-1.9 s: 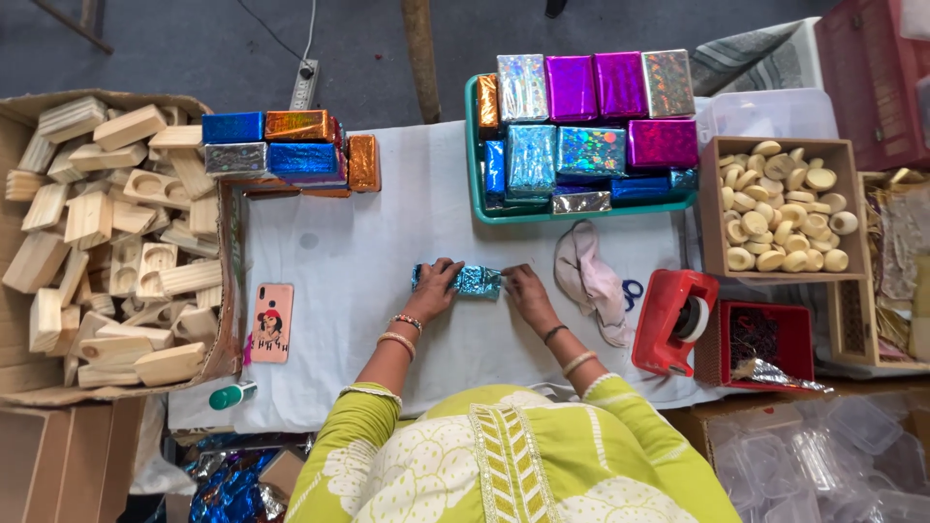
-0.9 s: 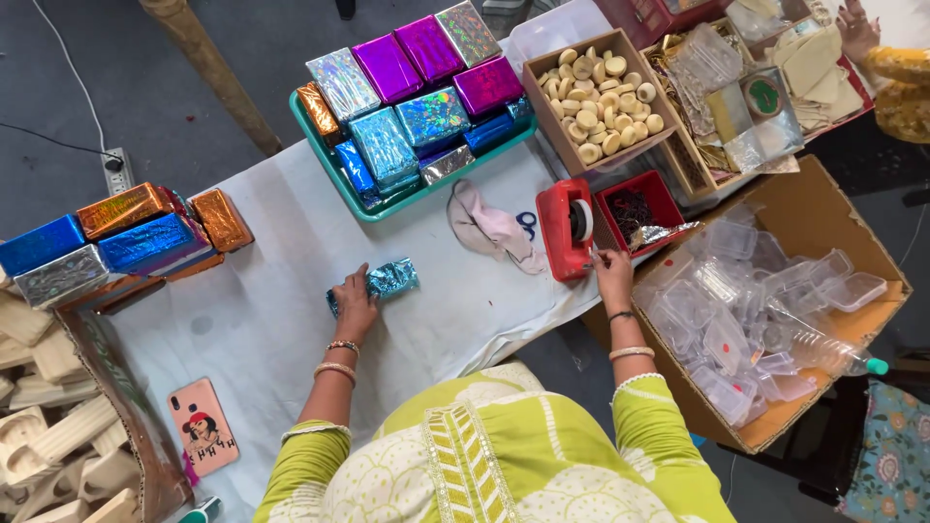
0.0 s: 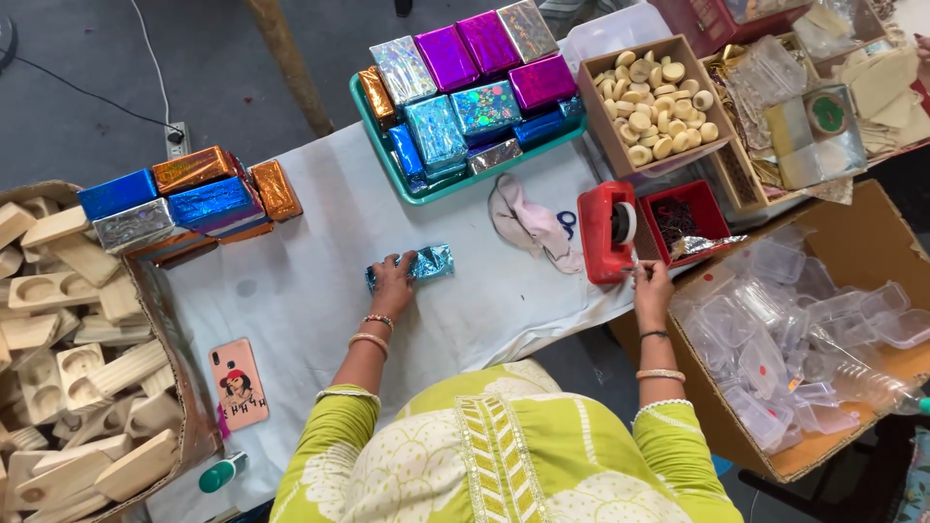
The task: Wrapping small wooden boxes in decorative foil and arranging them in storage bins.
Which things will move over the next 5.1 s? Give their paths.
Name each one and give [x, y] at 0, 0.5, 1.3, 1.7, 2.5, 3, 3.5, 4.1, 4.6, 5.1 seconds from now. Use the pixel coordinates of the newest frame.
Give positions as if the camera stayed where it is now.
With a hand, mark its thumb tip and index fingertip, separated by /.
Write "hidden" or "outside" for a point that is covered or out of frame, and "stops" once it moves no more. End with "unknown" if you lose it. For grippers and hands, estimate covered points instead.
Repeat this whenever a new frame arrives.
wooden block in light blue foil: [411, 269] [410, 268] [405, 277] [396, 282] [404, 284] [404, 283] [402, 283] [411, 280] [414, 274] [432, 260]
left hand: [412, 281]/[416, 252] [410, 282]/[415, 253] [404, 288]/[409, 262] [402, 294]/[406, 263] [404, 295]/[408, 266] [405, 296]/[408, 266] [403, 295]/[407, 266] [391, 293]/[387, 267] [410, 302]/[393, 278] [430, 291]/[400, 258]
right hand: [638, 263]/[639, 264] [629, 274]/[637, 274] [494, 300]/[497, 295] [413, 267]/[416, 266] [431, 259]/[428, 260] [418, 247]/[422, 246] [422, 269]/[417, 260] [463, 267]/[464, 258] [434, 291]/[433, 290] [431, 271]/[426, 243]

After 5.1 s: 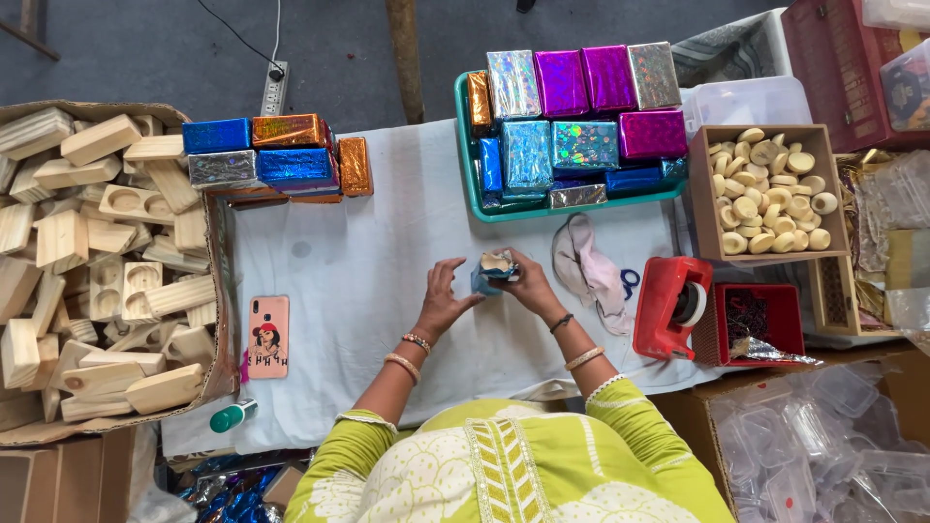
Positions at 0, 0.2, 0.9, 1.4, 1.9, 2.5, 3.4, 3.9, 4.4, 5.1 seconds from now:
left hand: [483, 301]/[464, 260] [486, 288]/[479, 254] [487, 265]/[486, 258] [489, 256]/[483, 254] [478, 268]/[472, 263] [482, 264]/[480, 255] [483, 261]/[486, 247] [486, 261]/[487, 257] stops
right hand: [489, 281]/[493, 253] [489, 282]/[490, 254] [503, 267]/[503, 254] [497, 266]/[503, 251] stops

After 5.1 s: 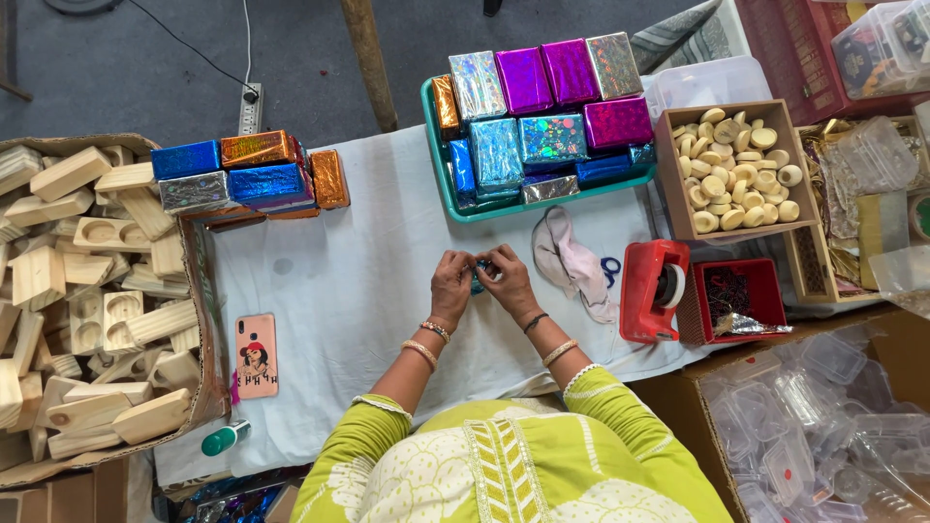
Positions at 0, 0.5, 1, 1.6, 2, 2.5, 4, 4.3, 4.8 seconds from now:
left hand: [467, 268]/[472, 262] [473, 271]/[471, 260] [470, 271]/[471, 262] [471, 269]/[470, 263] [470, 271]/[472, 265] [471, 275]/[470, 268] [457, 302]/[479, 273] stops
right hand: [478, 268]/[477, 256] [485, 267]/[482, 257] [485, 266]/[484, 257] [481, 266]/[481, 259] [481, 269]/[480, 262] [480, 273]/[480, 267] [501, 290]/[496, 273] [589, 309]/[591, 293] [678, 327]/[679, 324]

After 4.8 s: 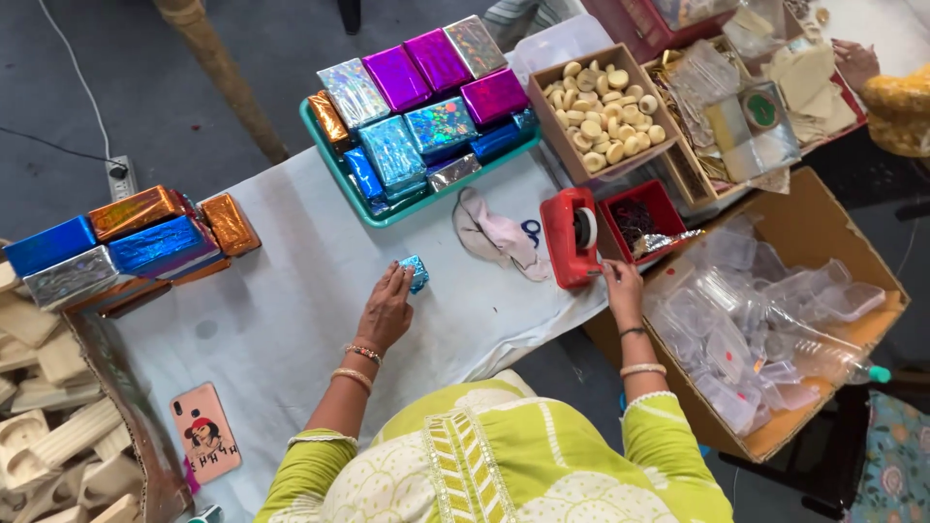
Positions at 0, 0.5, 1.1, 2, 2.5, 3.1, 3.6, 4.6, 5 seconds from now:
left hand: [403, 304]/[411, 268] [405, 302]/[413, 268] [403, 306]/[411, 270] [399, 308]/[402, 273] [399, 306]/[402, 273] [403, 299]/[401, 266] [405, 270]/[389, 251] [417, 271]/[408, 256] [408, 266]/[402, 248]
right hand: [604, 263]/[605, 261] [606, 256]/[608, 256] [587, 285]/[594, 285] [407, 263]/[413, 263] [407, 266]/[417, 252] [411, 273]/[419, 254] [440, 276]/[448, 261] [432, 275]/[424, 248] [437, 272]/[423, 250]

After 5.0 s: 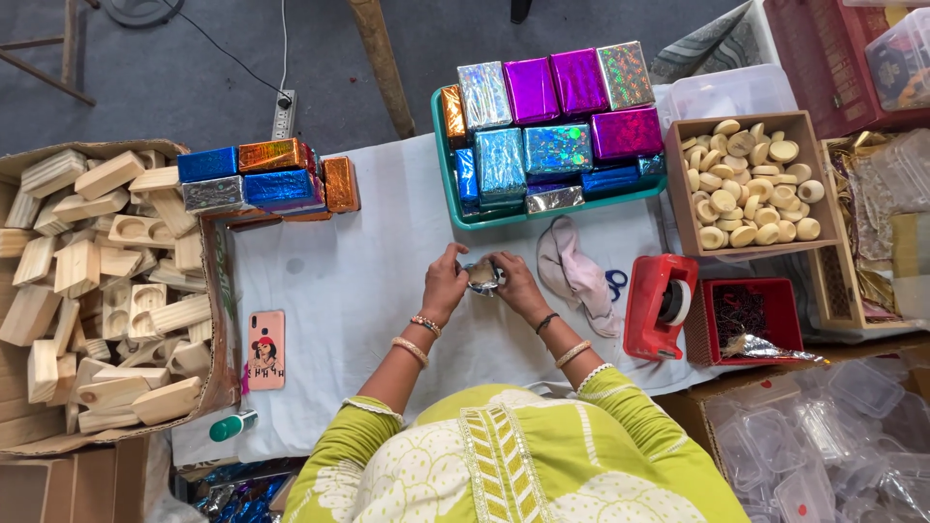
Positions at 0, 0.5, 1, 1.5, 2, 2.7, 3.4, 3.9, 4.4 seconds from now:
left hand: [464, 270]/[464, 250] [472, 299]/[464, 260] [479, 283]/[476, 264] [475, 274]/[475, 263] [475, 272]/[473, 261] [475, 268]/[477, 258] [463, 267]/[459, 268] [468, 273]/[461, 275] [475, 278]/[474, 272]
right hand: [490, 284]/[484, 259] [488, 285]/[484, 261] [485, 282]/[484, 261] [492, 271]/[492, 253] [490, 269]/[502, 251] [482, 274]/[486, 257] stops

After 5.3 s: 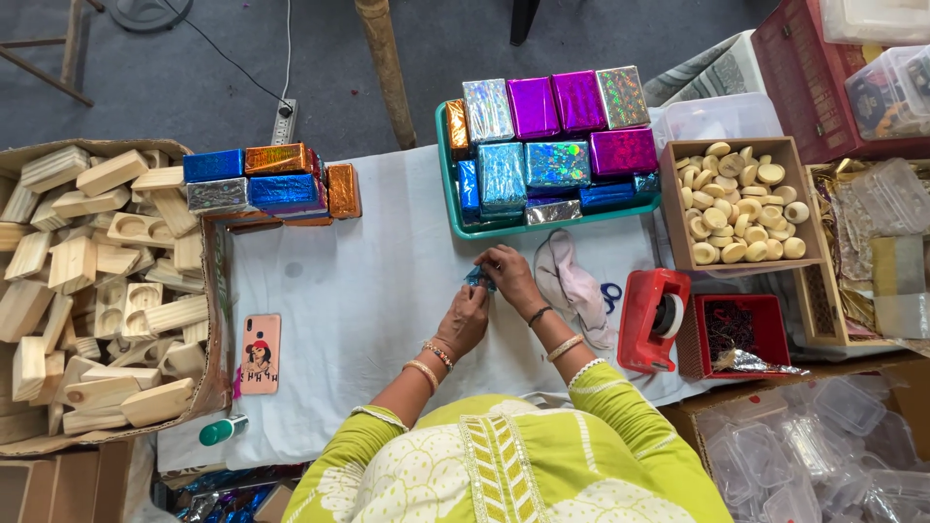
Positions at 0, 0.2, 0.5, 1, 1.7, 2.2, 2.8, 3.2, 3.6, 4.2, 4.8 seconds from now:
left hand: [478, 310]/[482, 286] [478, 309]/[483, 290] [478, 310]/[481, 294] [479, 310]/[481, 295] [468, 285]/[463, 272] [475, 283]/[476, 265] [473, 283]/[465, 262] [476, 285]/[473, 264] [477, 285]/[476, 264] [477, 286]/[475, 273] [475, 290]/[479, 277]

